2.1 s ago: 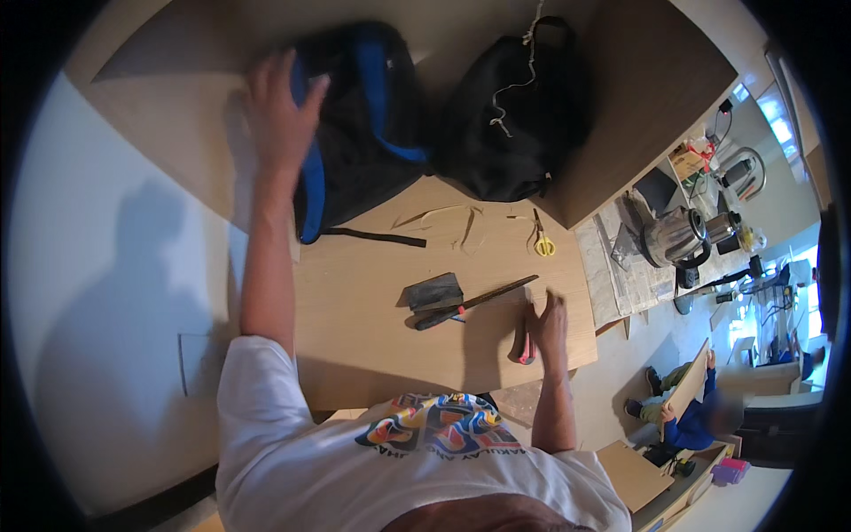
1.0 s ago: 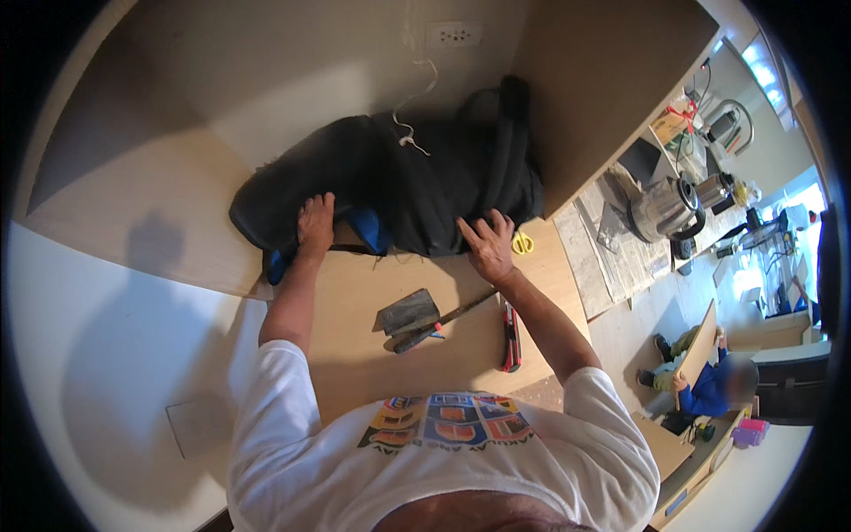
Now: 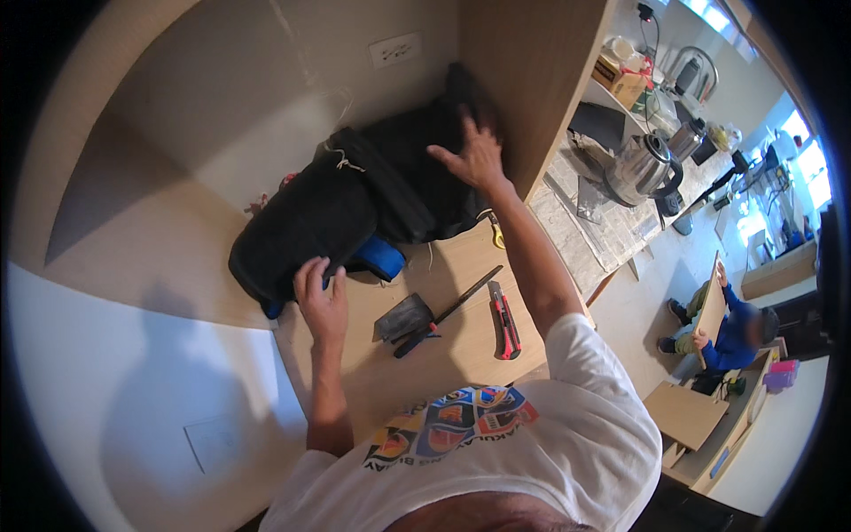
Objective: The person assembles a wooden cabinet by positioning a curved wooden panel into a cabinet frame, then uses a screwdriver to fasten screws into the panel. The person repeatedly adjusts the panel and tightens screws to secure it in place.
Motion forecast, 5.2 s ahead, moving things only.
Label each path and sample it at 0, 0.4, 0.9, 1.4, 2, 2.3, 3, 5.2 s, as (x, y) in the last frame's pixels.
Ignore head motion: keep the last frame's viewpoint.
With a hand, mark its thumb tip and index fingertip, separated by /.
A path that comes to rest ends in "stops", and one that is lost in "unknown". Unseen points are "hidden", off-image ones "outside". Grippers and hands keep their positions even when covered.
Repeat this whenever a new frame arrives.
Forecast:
red and black utility knife: (503, 323) (503, 323) (507, 308) (505, 309) (498, 303) (503, 310) (497, 310) (490, 307)
left hand: (338, 272)/(325, 262) (380, 324)/(371, 316) (388, 350)/(386, 345) (400, 347)/(390, 339) (391, 346)/(383, 340) (402, 344)/(385, 332) (391, 346)/(381, 341) (246, 150)/(231, 133)
right hand: (431, 148)/(466, 108) (442, 170)/(472, 136) (503, 317)/(514, 306) (492, 331)/(519, 314) (490, 322)/(504, 307) (495, 332)/(513, 308) (500, 338)/(503, 320) (480, 333)/(505, 308)

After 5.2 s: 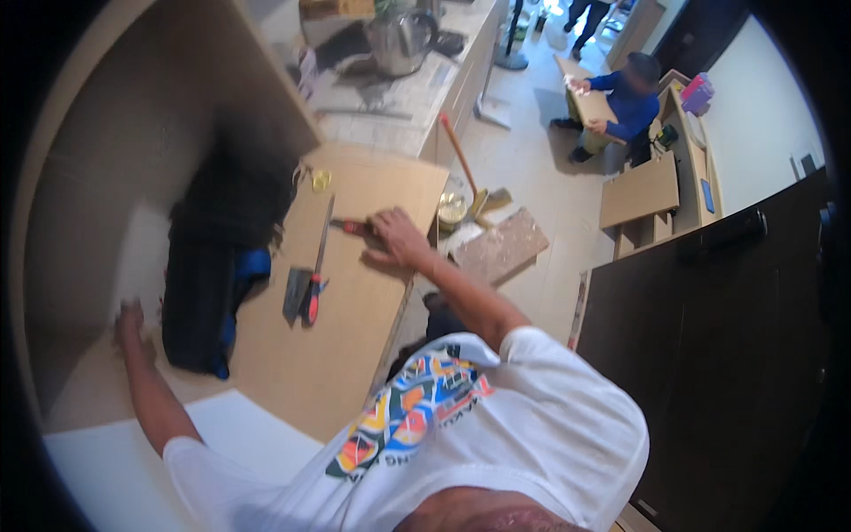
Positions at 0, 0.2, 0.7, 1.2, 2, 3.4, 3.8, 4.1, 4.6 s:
plywood panel: hidden hidden hidden hidden outside (610, 154) (536, 183) (393, 169) (199, 190)
left hand: (139, 280)/(123, 279) (218, 160)/(185, 155) (170, 239)/(151, 241) (163, 247)/(143, 231) (526, 209)/(521, 202) (586, 267)/(583, 252) (535, 348)/(513, 326) (384, 390)/(368, 377) (248, 366)/(235, 354)
right hand: (368, 254)/(370, 220) (384, 244)/(385, 213) (378, 243)/(381, 213) (419, 249)/(425, 218) (592, 33)/(624, 43) (731, 121)/(717, 108) (701, 109)/(691, 108) (537, 59)/(496, 38) (269, 44)/(257, 44)

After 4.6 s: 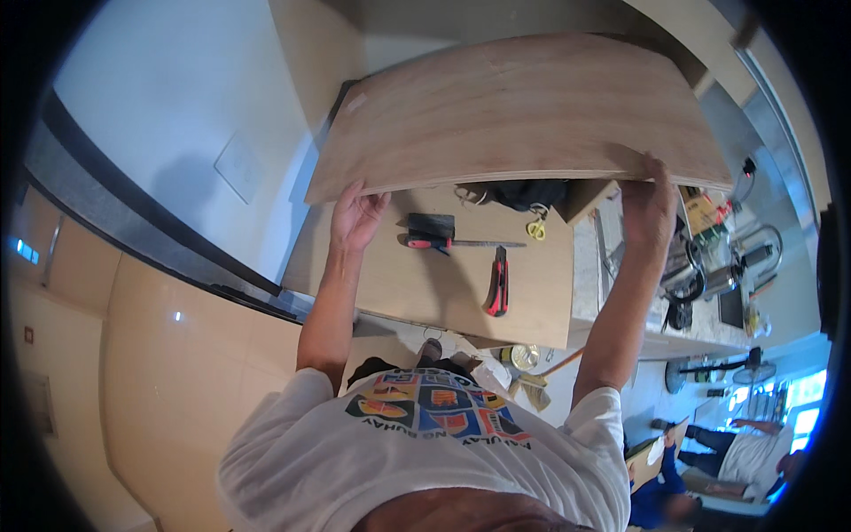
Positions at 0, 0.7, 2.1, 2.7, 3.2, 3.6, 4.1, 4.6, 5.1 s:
plywood panel: (519, 117) (477, 40) (526, 52) (470, 50) (494, 67) (475, 47) (502, 63) (508, 68) (518, 74)
left hand: (355, 182)/(364, 167) (372, 54)/(376, 47) (345, 55)/(353, 48) (331, 62)/(346, 48) (346, 62)/(350, 55) (321, 56)/(327, 50) (320, 65)/(329, 61) (335, 69)/(342, 62) (348, 75)/(354, 65)
right hand: (655, 159)/(652, 145) (631, 87)/(625, 81) (599, 77)/(600, 69) (621, 111)/(613, 105) (547, 111)/(541, 103) (544, 243)/(561, 226) (572, 157)/(561, 147) (443, 86)/(418, 72) (421, 81)/(401, 69)

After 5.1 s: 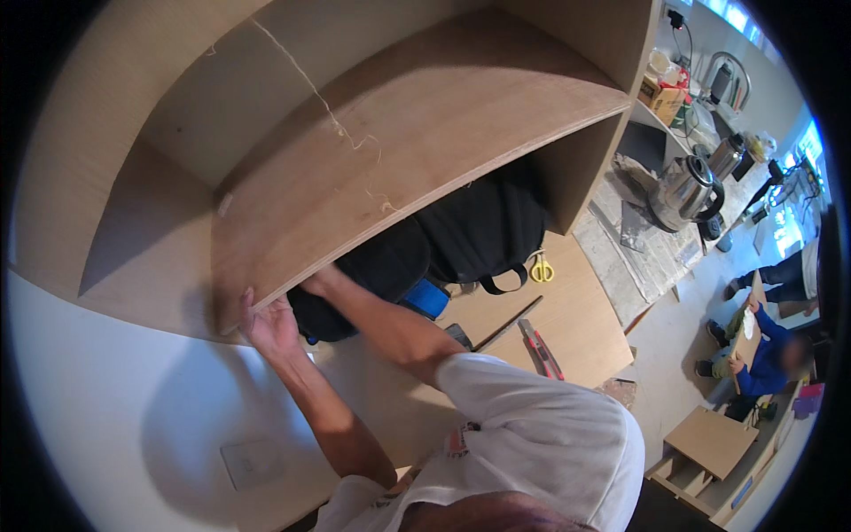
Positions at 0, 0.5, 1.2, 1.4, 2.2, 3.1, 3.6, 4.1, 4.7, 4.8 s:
plywood panel: (399, 140) (423, 186) (654, 480) (685, 513) (813, 341) hidden hidden hidden hidden hidden
red and black utility knife: (541, 351) (541, 351) (541, 351) (541, 351) (541, 351) (541, 351) (541, 351) (531, 333) (573, 335) (574, 335)
left hand: (246, 293)/(242, 271) (251, 330)/(246, 308) (376, 477)/(379, 454) (445, 468)/(449, 441) (780, 331)/(780, 305) (775, 363)/(771, 369) unknown
right hand: (314, 223)/(287, 221) (528, 158)/(523, 132) (669, 476)/(676, 453) (707, 470)/(720, 440) unknown

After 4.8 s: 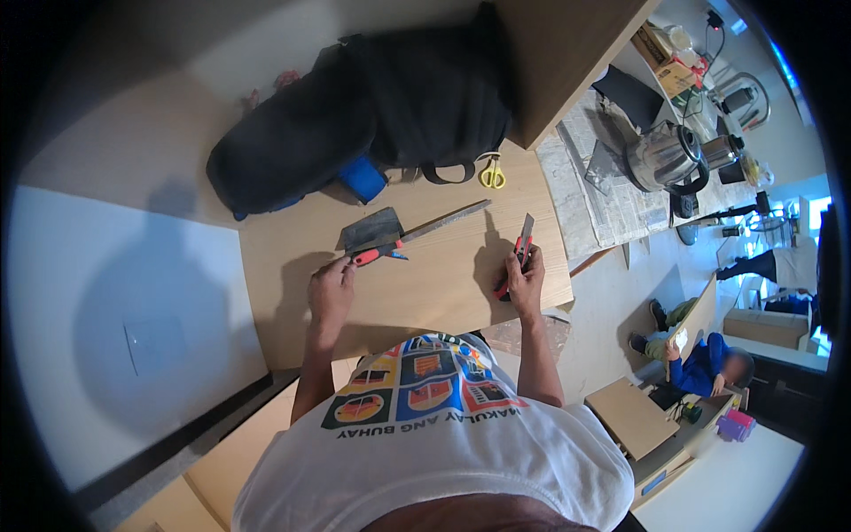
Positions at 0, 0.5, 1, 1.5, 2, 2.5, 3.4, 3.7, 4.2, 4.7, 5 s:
red and black utility knife: (517, 257) (525, 258) (527, 248) (486, 3) hidden hidden hidden hidden hidden hidden hidden
left hand: (350, 267)/(346, 258) (600, 97)/(564, 55) outside unknown
right hand: (511, 252)/(516, 255) (528, 250)/(525, 258) (537, 229)/(532, 227) (503, 50)/(503, 9) unknown

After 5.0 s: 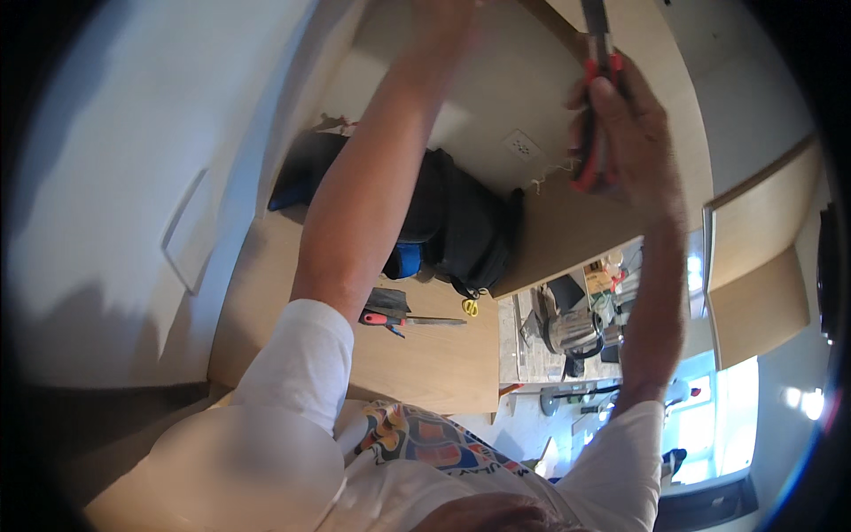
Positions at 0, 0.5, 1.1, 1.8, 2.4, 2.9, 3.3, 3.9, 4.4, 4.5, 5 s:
red and black utility knife: (598, 93) (596, 114) (586, 64) outside hidden hidden hidden hidden outside outside outside
right hand: (599, 72)/(579, 61) (599, 90)/(574, 74) (577, 56)/(567, 40) outside outside outside outside outside outside outside outside

